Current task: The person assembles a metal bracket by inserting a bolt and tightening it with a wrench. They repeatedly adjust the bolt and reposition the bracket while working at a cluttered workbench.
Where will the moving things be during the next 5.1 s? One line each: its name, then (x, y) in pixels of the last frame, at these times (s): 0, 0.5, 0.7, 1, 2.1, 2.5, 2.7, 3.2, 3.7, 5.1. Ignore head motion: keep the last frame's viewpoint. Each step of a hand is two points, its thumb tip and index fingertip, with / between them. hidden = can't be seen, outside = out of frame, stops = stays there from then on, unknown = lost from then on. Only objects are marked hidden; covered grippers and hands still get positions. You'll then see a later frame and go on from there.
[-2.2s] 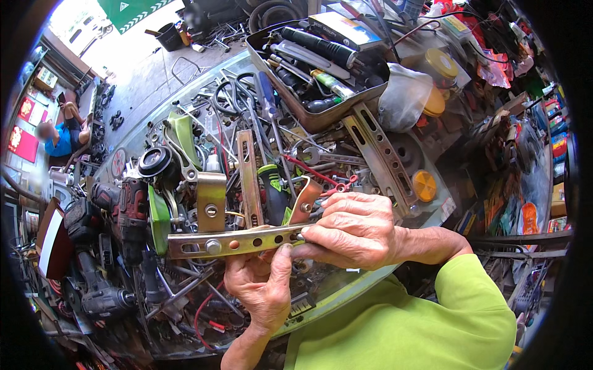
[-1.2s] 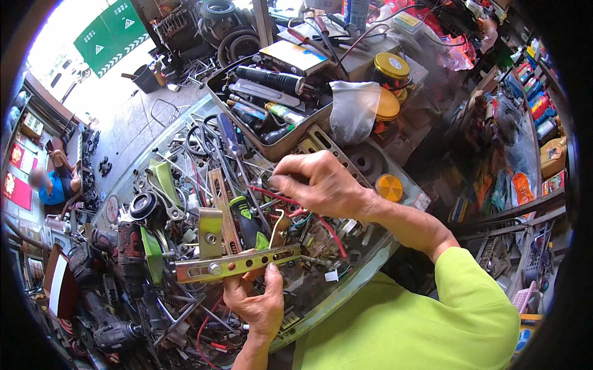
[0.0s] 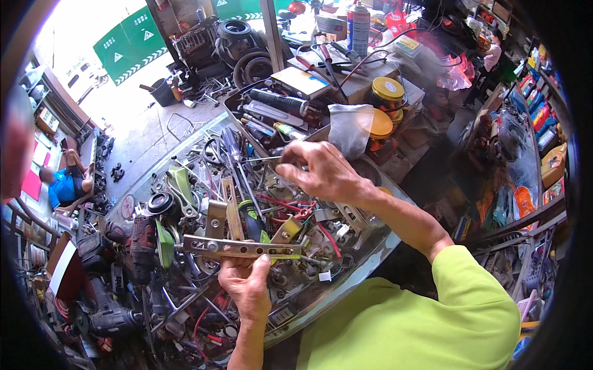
brass perforated bracket with two hooks: (241, 247) (256, 221) (270, 222) (269, 227) (280, 250) (324, 214) (312, 206) (284, 206) (288, 217) (298, 216)
left hand: (265, 257)/(249, 246) (270, 232)/(261, 216) (286, 236)/(273, 221) (292, 240)/(275, 223) (308, 253)/(320, 231) (353, 243)/(329, 203) (334, 231)/(299, 201) (291, 214)/(258, 189) (288, 220)/(266, 192) (294, 220)/(286, 200)
right hand: (282, 172)/(287, 162) (304, 189)/(290, 203) (302, 195)/(289, 206) (301, 222)/(288, 217) (319, 224)/(300, 221) (346, 210)/(325, 209) (332, 215)/(314, 217) (294, 194)/(286, 194) (293, 180)/(291, 191) (290, 197)/(290, 198)

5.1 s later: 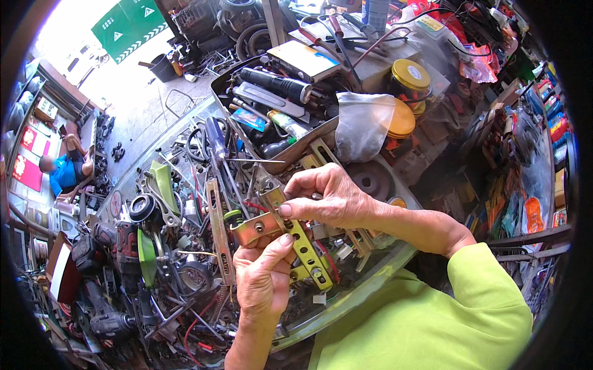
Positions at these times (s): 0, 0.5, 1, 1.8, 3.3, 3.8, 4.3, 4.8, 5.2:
brass perforated bracket with two hooks: (291, 236) (285, 235) (268, 235) (253, 241) (259, 256) (225, 280) (217, 292) (221, 274) (201, 266)
small silver bolt with nut: hidden hidden (260, 224) (268, 234) (289, 252) (269, 272) (255, 279) (251, 275) (221, 267)
left hand: (286, 241)/(278, 215) (278, 239)/(270, 219) (264, 240)/(253, 219) (273, 252)/(248, 234) (286, 262)/(248, 255) (262, 283)/(216, 275) (266, 296)/(187, 299) (224, 296)/(173, 282) (233, 273)/(183, 260)
right hand: (282, 215)/(283, 211) (289, 200)/(281, 179) (299, 212)/(284, 189) (292, 257)/(277, 244) (297, 270)/(308, 240) (278, 301)/(297, 254) (256, 299)/(288, 271) (261, 310)/(289, 278) (248, 291)/(246, 250)

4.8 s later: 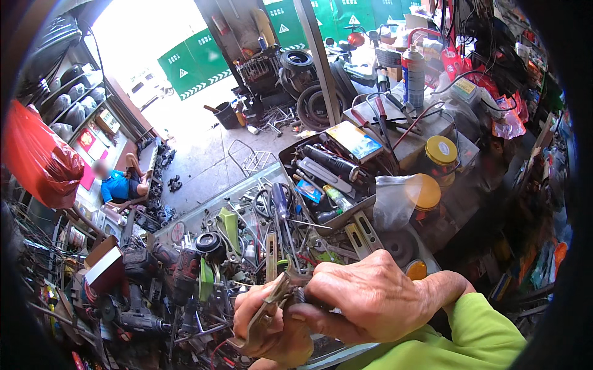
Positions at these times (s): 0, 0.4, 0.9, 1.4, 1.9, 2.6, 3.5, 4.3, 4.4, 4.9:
brass perforated bracket with two hooks: (273, 298) (263, 288) (249, 269) (256, 270) (263, 285) (255, 291) (258, 276) (264, 284) stops
small silver bolt with nut: (297, 294) (283, 285) (281, 280) (279, 275) (281, 277) (276, 282) (284, 276) (291, 280) stops
left hand: (271, 312)/(236, 297) (284, 295)/(251, 283) (267, 280)/(245, 266) (279, 285)/(247, 267) (288, 291)/(248, 276) (277, 291)/(234, 287) (284, 290)/(243, 272) (288, 297)/(246, 281) stops
right hand: (298, 316)/(320, 299) (294, 302)/(299, 277) (301, 287)/(295, 261) (296, 295)/(292, 268) (291, 292)/(290, 268) (292, 305)/(286, 273) (286, 293)/(291, 263) (286, 293)/(311, 280) (284, 296)/(310, 280) (287, 294)/(302, 272)

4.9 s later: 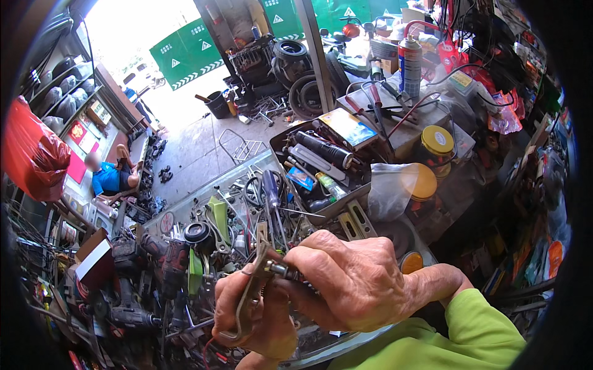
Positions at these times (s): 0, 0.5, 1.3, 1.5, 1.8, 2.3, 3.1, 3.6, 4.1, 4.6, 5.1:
brass perforated bracket with two hooks: (256, 277) (258, 270) (258, 259) (263, 261) (263, 262) (262, 260) (275, 254) (283, 254) (283, 246) (289, 247) (266, 253)
small silver bolt with nut: (283, 270) (282, 262) (281, 249) (278, 247) (278, 248) (287, 251) (290, 250) (296, 247) (301, 244) (301, 244) (287, 244)
left hand: (279, 287)/(240, 273) (281, 275)/(245, 259) (280, 266)/(248, 251) (283, 265)/(255, 250) (282, 267)/(254, 251) (284, 267)/(252, 250) (292, 260)/(265, 246) (296, 259)/(270, 241) (298, 256)/(275, 238) (296, 259)/(275, 238) (287, 259)/(259, 241)
right hand: (280, 285)/(296, 261) (285, 276)/(299, 254) (285, 261)/(299, 249) (290, 263)/(302, 248) (289, 270)/(300, 247) (294, 266)/(300, 243) (294, 262)/(303, 242) (299, 253)/(307, 244) (303, 249)/(315, 240) (303, 252)/(310, 238) (319, 259)/(306, 241)

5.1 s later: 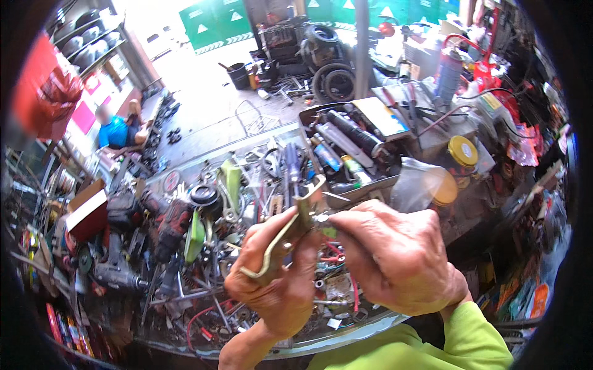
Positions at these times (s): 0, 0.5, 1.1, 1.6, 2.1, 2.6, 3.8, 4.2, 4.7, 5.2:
brass perforated bracket with two hooks: (293, 226) (293, 227) (289, 220) (291, 222) (308, 247) (298, 259) (290, 257) stops
small silver bolt with nut: (321, 219) (317, 222) (319, 215) (274, 194) (298, 219) (294, 238) (284, 236) stops
long slotted metal rail: hidden hidden hidden (379, 248) (379, 248) (379, 248) (379, 248) (390, 238) (368, 211) (368, 211)
left hand: (314, 236)/(289, 211) (310, 241)/(285, 216) (309, 239)/(274, 206) (271, 216)/(263, 192) (288, 235)/(288, 217) (286, 248)/(285, 229) (277, 247)/(276, 231) (281, 251)/(276, 233) (282, 250)/(279, 231) (283, 249)/(280, 224)
right hand: (351, 242)/(343, 219) (328, 241)/(337, 224) (336, 236)/(351, 221) (381, 237)/(401, 231) (392, 250)/(407, 244) (398, 248)/(410, 240) (370, 236)/(389, 220) (383, 223)/(393, 217) (362, 243)/(359, 233) (360, 237)/(365, 228)

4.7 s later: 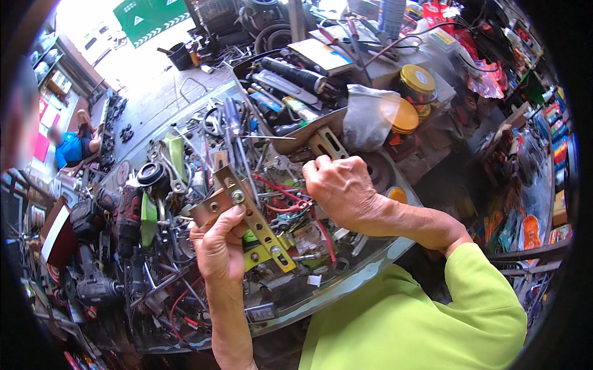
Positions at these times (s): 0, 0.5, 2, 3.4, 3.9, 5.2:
brass perforated bracket with two hooks: (248, 218) (249, 214) (252, 218) (260, 221) stops
small silver bolt with nut: (238, 196) (236, 194) (240, 197) (253, 199) (260, 199) (261, 195)
silver open-end wrench: (295, 171) (296, 172) (277, 182) (282, 216) (286, 187) (284, 179)
left hand: (235, 210)/(228, 190) (236, 208)/(228, 183) (243, 211)/(232, 189) (250, 212)/(241, 191) stops
right hand: (324, 186)/(318, 176) (319, 180)/(323, 169) (300, 185)/(289, 177) (299, 232)/(298, 239) (309, 184)/(315, 177) (301, 170)/(305, 165)

